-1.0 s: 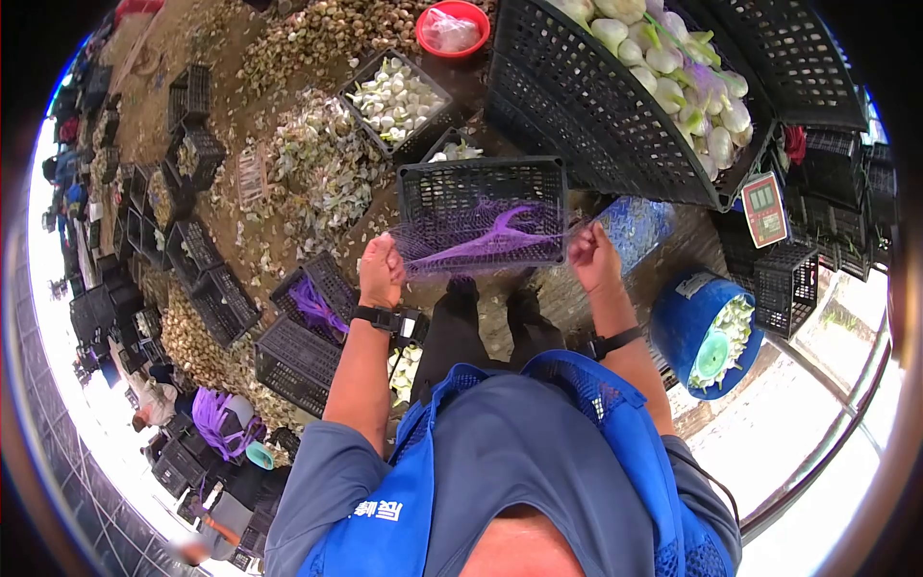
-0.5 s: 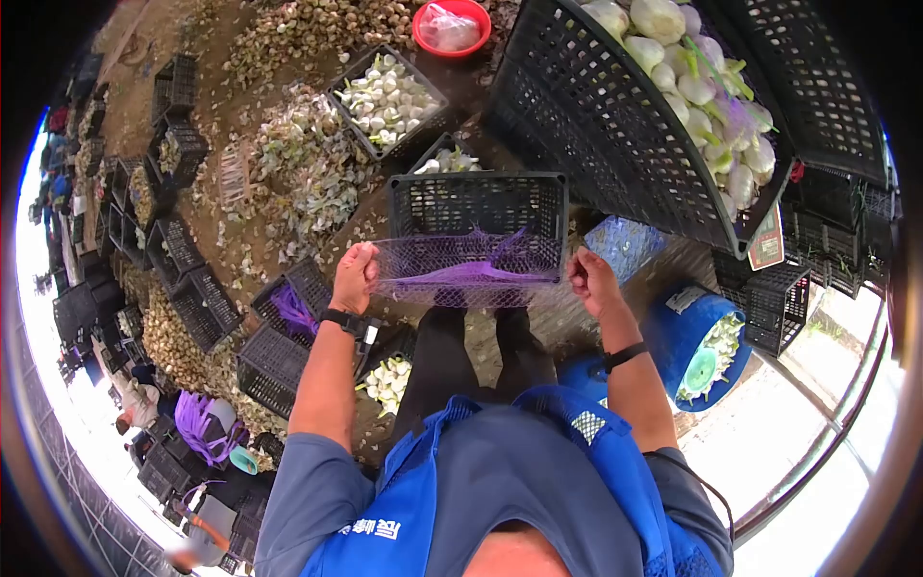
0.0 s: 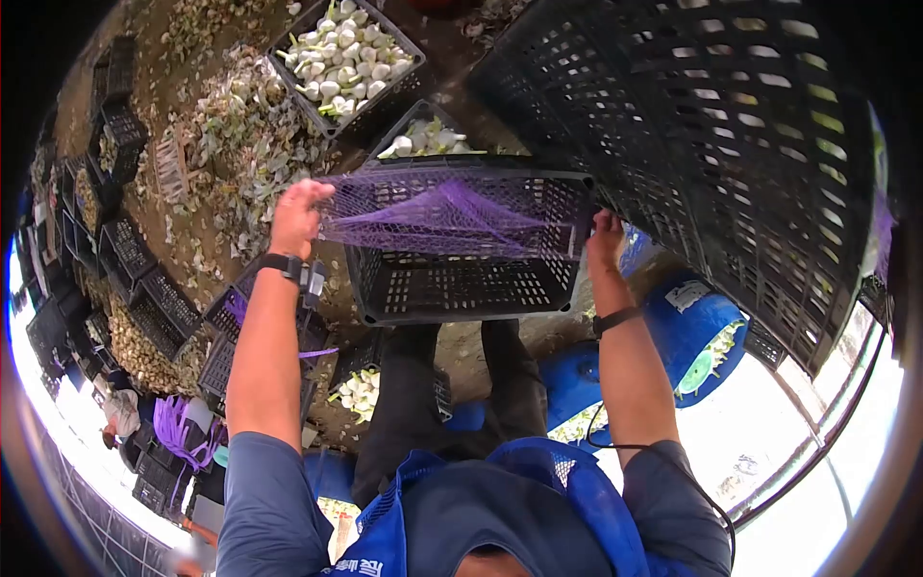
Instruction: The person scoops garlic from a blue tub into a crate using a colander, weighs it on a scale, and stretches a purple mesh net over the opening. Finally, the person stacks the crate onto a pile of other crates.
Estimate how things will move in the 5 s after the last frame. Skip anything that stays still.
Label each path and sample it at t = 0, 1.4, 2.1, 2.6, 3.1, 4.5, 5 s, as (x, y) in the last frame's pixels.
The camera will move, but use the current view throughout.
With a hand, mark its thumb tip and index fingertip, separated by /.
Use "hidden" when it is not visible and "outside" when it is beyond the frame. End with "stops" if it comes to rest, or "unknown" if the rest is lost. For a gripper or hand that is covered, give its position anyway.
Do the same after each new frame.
purple mesh net: (453, 213) (459, 240) (458, 275) (460, 276) (455, 270) (441, 257) (432, 249)
empty black plastic crate: (464, 245) (455, 252) (456, 264) (455, 262) (450, 257) (444, 246) (437, 239)
left hand: (307, 180)/(318, 187) (299, 232)/(316, 241) (340, 323)/(337, 322) (343, 322)/(336, 316) (341, 314)/(336, 297) (330, 185)/(331, 194) (332, 167)/(331, 174)
right hand: (603, 208)/(597, 211) (592, 272)/(582, 279) (555, 335)/(549, 342) (550, 339)/(547, 341) (525, 342)/(519, 340) (576, 255)/(572, 251) (581, 241)/(572, 235)

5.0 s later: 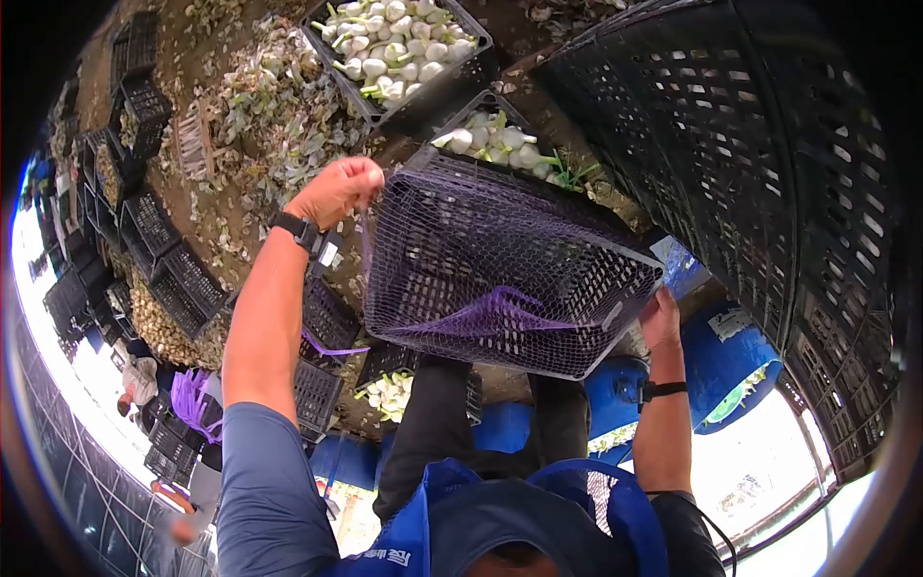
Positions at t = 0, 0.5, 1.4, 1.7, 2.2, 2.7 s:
purple mesh net: (498, 286) (516, 286) (520, 289) (535, 299) (525, 295) (539, 420)
empty black plastic crate: (500, 267) (518, 272) (522, 275) (536, 286) (527, 279) (557, 366)
left hand: (378, 173)/(377, 182) (399, 154)/(400, 162) (370, 184)/(378, 178) (419, 223)/(406, 200) (418, 238)/(413, 219) (389, 387)/(373, 341)
right hand: (658, 285)/(648, 275) (675, 274)/(670, 287) (660, 264)/(649, 260) (676, 260)/(672, 264) (671, 250)/(666, 247) (692, 394)/(686, 397)

